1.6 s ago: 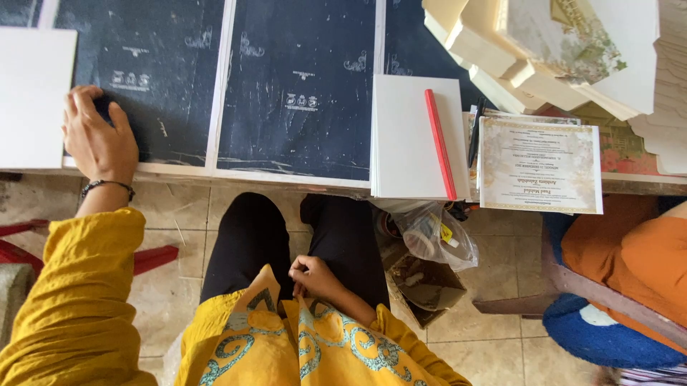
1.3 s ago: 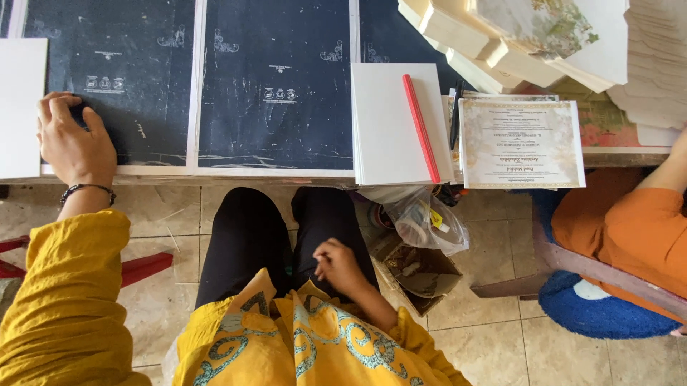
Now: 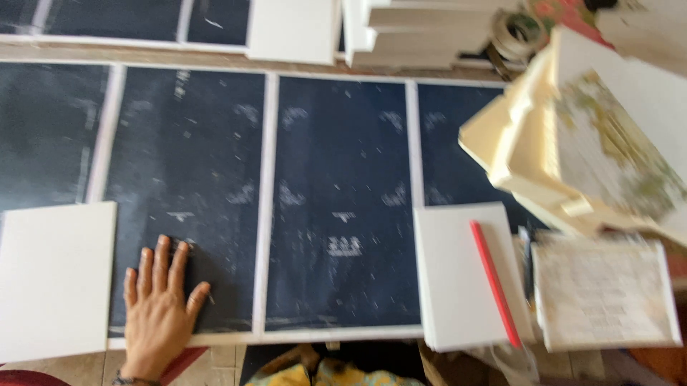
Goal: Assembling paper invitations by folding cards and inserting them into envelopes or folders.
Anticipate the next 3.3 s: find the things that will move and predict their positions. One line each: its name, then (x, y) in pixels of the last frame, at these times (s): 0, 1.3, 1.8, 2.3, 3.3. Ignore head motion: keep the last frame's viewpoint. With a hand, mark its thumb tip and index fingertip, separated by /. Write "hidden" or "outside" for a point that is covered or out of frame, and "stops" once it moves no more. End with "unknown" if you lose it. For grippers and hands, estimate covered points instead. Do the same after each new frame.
bunch of unfolded envelopes with house print: (623, 139) (605, 128) (628, 131) (422, 221) (295, 238)
left hand: (207, 286)/(182, 245) (179, 274)/(172, 251) (175, 281)/(162, 263) (379, 268)/(379, 275) (230, 190)/(216, 189)
right hand: (410, 363)/(409, 363) (684, 203)/outside outside (404, 361)/(419, 308) (506, 61)/(517, 46)

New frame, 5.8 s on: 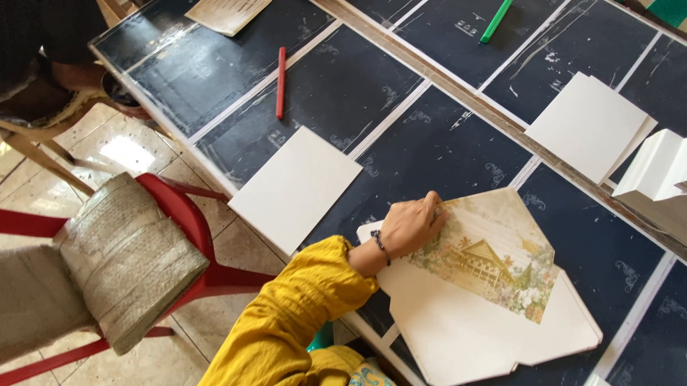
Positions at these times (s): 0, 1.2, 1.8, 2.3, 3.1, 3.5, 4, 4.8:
bunch of unfolded envelopes with house print: (483, 287) outside outside outside (551, 382) (553, 374) (553, 378) outside
left hand: (446, 216)/(435, 208) (397, 354)/(402, 331) (394, 363)/(401, 344) (397, 353)/(406, 327) (404, 349)/(410, 316) (400, 338)/(412, 308) (396, 332)/(408, 304) (394, 330)/(402, 307)
right hand: (638, 305)/(643, 290) outside outside outside outside outside outside outside

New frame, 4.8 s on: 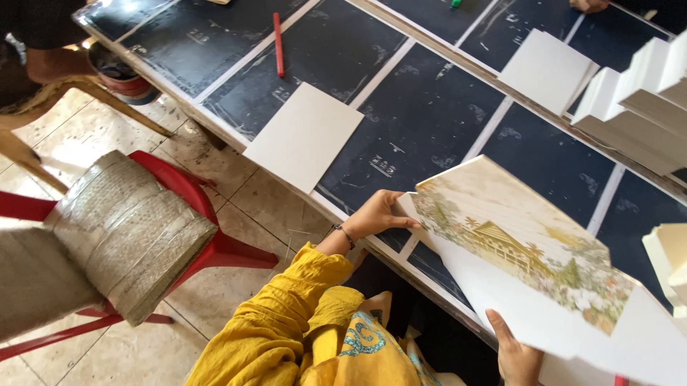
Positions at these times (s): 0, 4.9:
bunch of unfolded envelopes with house print: (531, 268) (510, 261)

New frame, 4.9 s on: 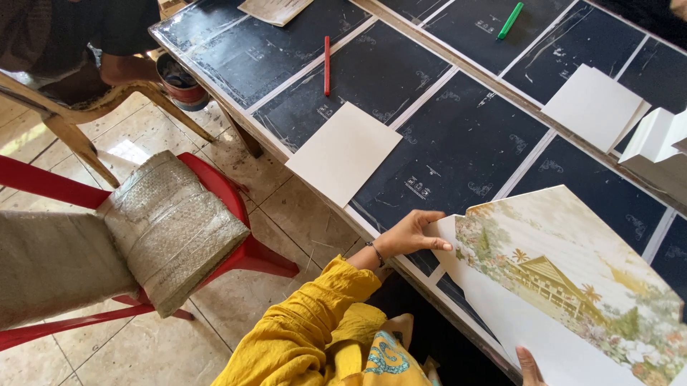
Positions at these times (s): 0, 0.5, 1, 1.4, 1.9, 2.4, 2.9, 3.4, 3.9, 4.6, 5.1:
bunch of unfolded envelopes with house print: (558, 300) (584, 277) (571, 307) (624, 315) outside outside outside outside stops
left hand: (455, 251)/(452, 238) (449, 245)/(455, 239) (466, 277)/(475, 261) (490, 287)/(503, 270) outside (513, 303)/(519, 299) (508, 302)/(515, 297) (510, 301)/(513, 300) (512, 305)/(516, 304) (511, 302)/(516, 304) (509, 293)/(516, 295)

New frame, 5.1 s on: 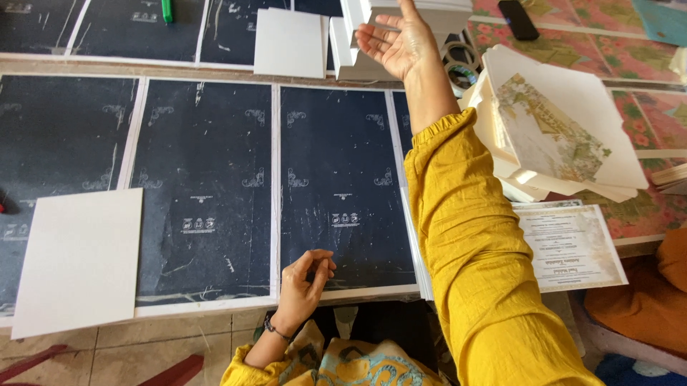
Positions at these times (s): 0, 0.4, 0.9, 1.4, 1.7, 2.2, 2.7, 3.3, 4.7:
red folding stick: (478, 236) (478, 236) (478, 236) (478, 236) (478, 236) (478, 236) (478, 236) hidden (390, 265)
folded printed invitation card: (569, 248) (569, 248) (569, 248) (569, 248) (569, 248) (569, 248) (569, 248) (569, 248) (330, 213)
left hand: (325, 263)/(331, 258) (324, 262)/(331, 257) (322, 263)/(330, 260) (321, 262)/(329, 259) (321, 263)/(328, 259) (328, 263)/(334, 260) (324, 265)/(331, 261) (318, 254)/(322, 248) (240, 204)/(266, 189)
right hand: outside/(377, 17) (429, 2)/(409, 4) outside/(401, 16) (444, 70)/(418, 81) (539, 87)/(502, 78) outside (550, 84)/(539, 88) (449, 201)/(453, 194) (404, 239)/(370, 240)

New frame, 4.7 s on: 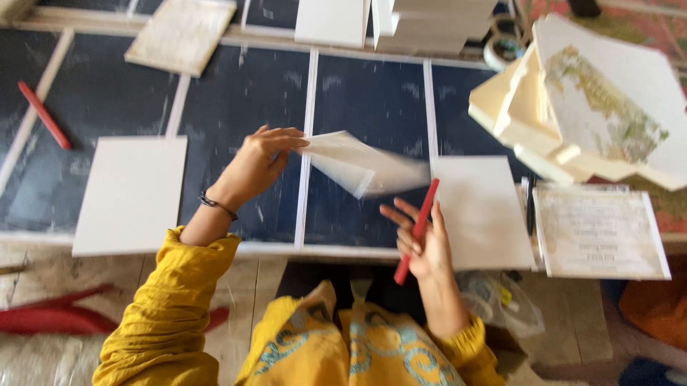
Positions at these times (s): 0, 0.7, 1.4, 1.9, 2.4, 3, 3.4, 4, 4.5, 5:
red folding stick: (416, 231) (397, 296) (392, 268) (457, 218) (539, 213) (539, 248) (410, 216) (405, 219) (408, 206) (405, 206)
folded printed invitation card: (363, 164) (334, 225) (343, 224) (317, 210) (320, 207) (312, 204) (293, 203) (294, 198) (312, 197) (312, 199)
white insert board: (483, 211) (483, 211) (483, 211) (483, 211) (482, 215) (490, 209) (362, 204) stops
left hand: (278, 151)/(303, 140) (371, 277)/(357, 267) (336, 244)/(336, 236) (222, 241)/(220, 240) (227, 219)/(225, 209) (284, 225)/(288, 214) (317, 245)/(318, 233) stops
right hand: (433, 204)/(398, 203) (376, 270)/(373, 256) (387, 262)/(387, 251) (438, 232)/(448, 228) (510, 232)/(531, 240) (535, 232)/(550, 224) (403, 230)/(414, 218) (397, 233)/(410, 224) stops

